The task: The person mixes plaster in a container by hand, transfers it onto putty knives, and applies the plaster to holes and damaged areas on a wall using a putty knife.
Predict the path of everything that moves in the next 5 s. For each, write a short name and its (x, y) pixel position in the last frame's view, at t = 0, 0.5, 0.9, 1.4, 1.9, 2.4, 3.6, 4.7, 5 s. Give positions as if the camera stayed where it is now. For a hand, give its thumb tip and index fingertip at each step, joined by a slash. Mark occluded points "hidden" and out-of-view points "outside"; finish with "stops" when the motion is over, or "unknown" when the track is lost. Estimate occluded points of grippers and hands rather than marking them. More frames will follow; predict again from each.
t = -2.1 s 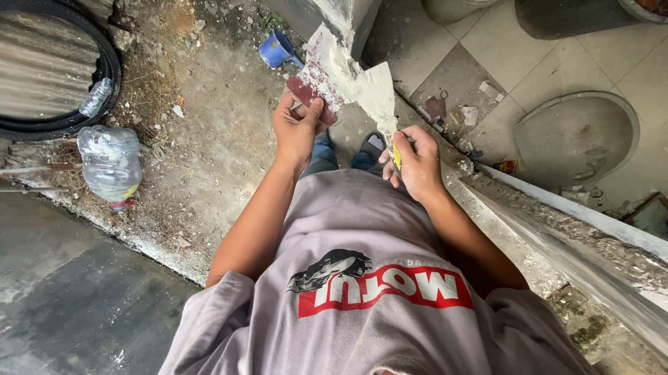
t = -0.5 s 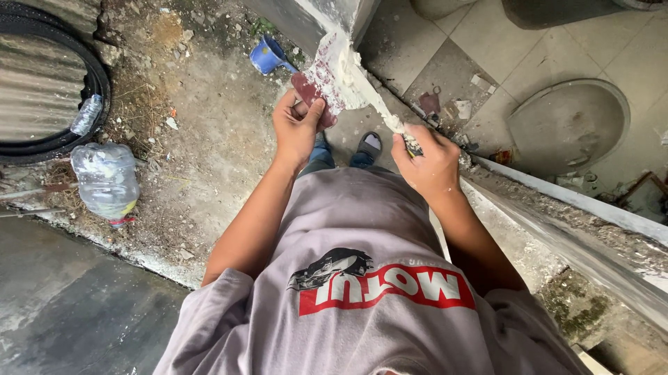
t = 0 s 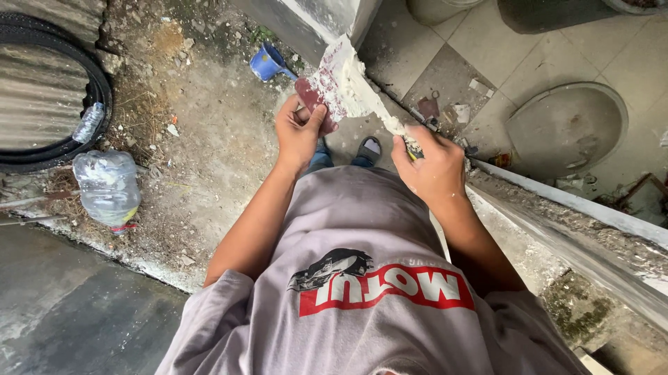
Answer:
wide scraper with maroon grip: (331, 84) (330, 92) (322, 97) (315, 95) (314, 101) (310, 103) stops
putty knife with yellow-black handle: (390, 122) (386, 123) (382, 129) (378, 128) (380, 134) stops
left hand: (323, 106)/(321, 96) (320, 113)/(318, 102) (311, 117)/(310, 109) (308, 118)/(306, 109) (305, 125)/(303, 117) (300, 125)/(298, 119) stops
right hand: (396, 136)/(405, 127) (392, 138)/(401, 128) (387, 144)/(395, 137) (387, 144)/(394, 138) (386, 151)/(393, 148) stops

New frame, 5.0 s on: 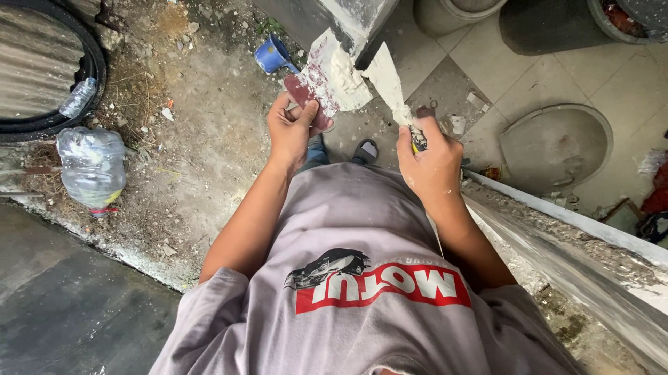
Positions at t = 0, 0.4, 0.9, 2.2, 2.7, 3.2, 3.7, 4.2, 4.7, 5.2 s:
putty knife with yellow-black handle: (400, 111) (405, 106) (406, 104) (397, 114) (387, 117) (382, 122) (391, 104) (387, 76) (391, 74) (376, 66)
left hand: (313, 103)/(311, 98) (315, 99)/(314, 94) (313, 96)/(311, 93) (312, 94)/(312, 89) (314, 97)/(313, 90) (323, 100)/(323, 95) (322, 92)/(323, 87) stops
right hand: (402, 129)/(409, 126) (407, 122)/(416, 119) (409, 120)/(419, 117) (408, 125)/(410, 130) (396, 127)/(396, 134) (395, 133)/(392, 140) (397, 112)/(392, 118) (389, 81)/(387, 87) (392, 77)/(391, 79) (379, 70)/(376, 70)

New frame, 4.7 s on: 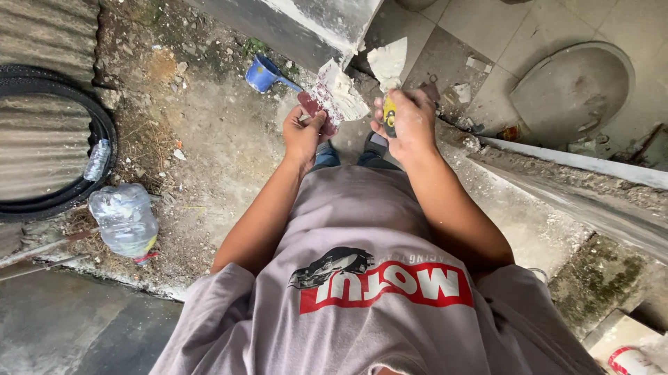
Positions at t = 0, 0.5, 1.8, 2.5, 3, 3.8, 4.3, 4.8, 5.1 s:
putty knife with yellow-black handle: (389, 84) (372, 80) (375, 78) (377, 67) (375, 64) (371, 71) (377, 86) (369, 66) (372, 82)
right hand: (391, 88)/(390, 90) (377, 84)/(373, 84) (384, 74)/(383, 78) (384, 61)/(384, 65) (378, 59)/(377, 62) (369, 77)/(376, 79) (379, 89)/(380, 91) (377, 58)/(377, 64) (378, 76)/(377, 80)

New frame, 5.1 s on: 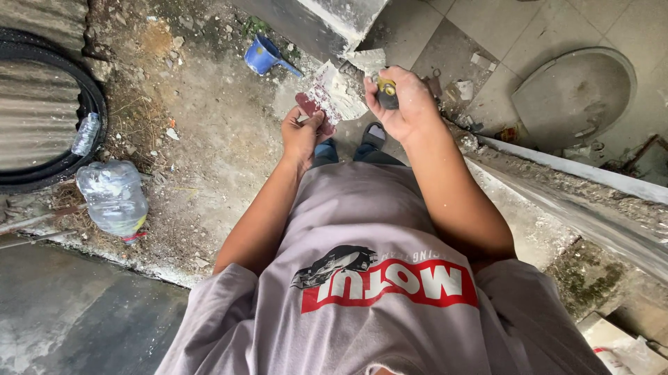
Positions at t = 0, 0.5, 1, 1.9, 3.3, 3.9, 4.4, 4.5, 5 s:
putty knife with yellow-black handle: (377, 75) (379, 64) (378, 59) (377, 73) (383, 67) (355, 64) (383, 97) (384, 92) (377, 60)
right hand: (384, 69)/(382, 73) (391, 60)/(393, 68) (393, 53)/(392, 60) (383, 69)/(377, 71) (392, 68)/(388, 71) (367, 72)/(360, 78) (390, 99)/(385, 102) (391, 95)/(386, 96) (386, 55)/(383, 55)

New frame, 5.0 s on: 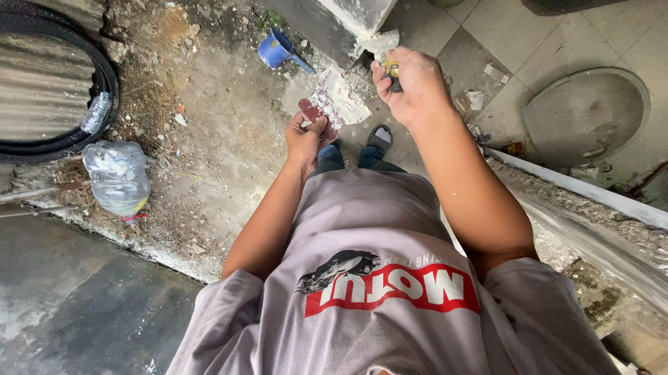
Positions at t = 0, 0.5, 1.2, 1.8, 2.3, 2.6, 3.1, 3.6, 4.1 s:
putty knife with yellow-black handle: (383, 57) (388, 66) (384, 62) (378, 78) (361, 28) (370, 83) (377, 57) (379, 58) (379, 66)
right hand: (392, 53)/(390, 53) (391, 65)/(388, 66) (376, 66)/(381, 67) (377, 78)/(376, 79) (379, 23)/(366, 29) (380, 83)/(374, 84) (395, 63)/(388, 67) (395, 65)/(390, 67) (389, 65)/(383, 69)

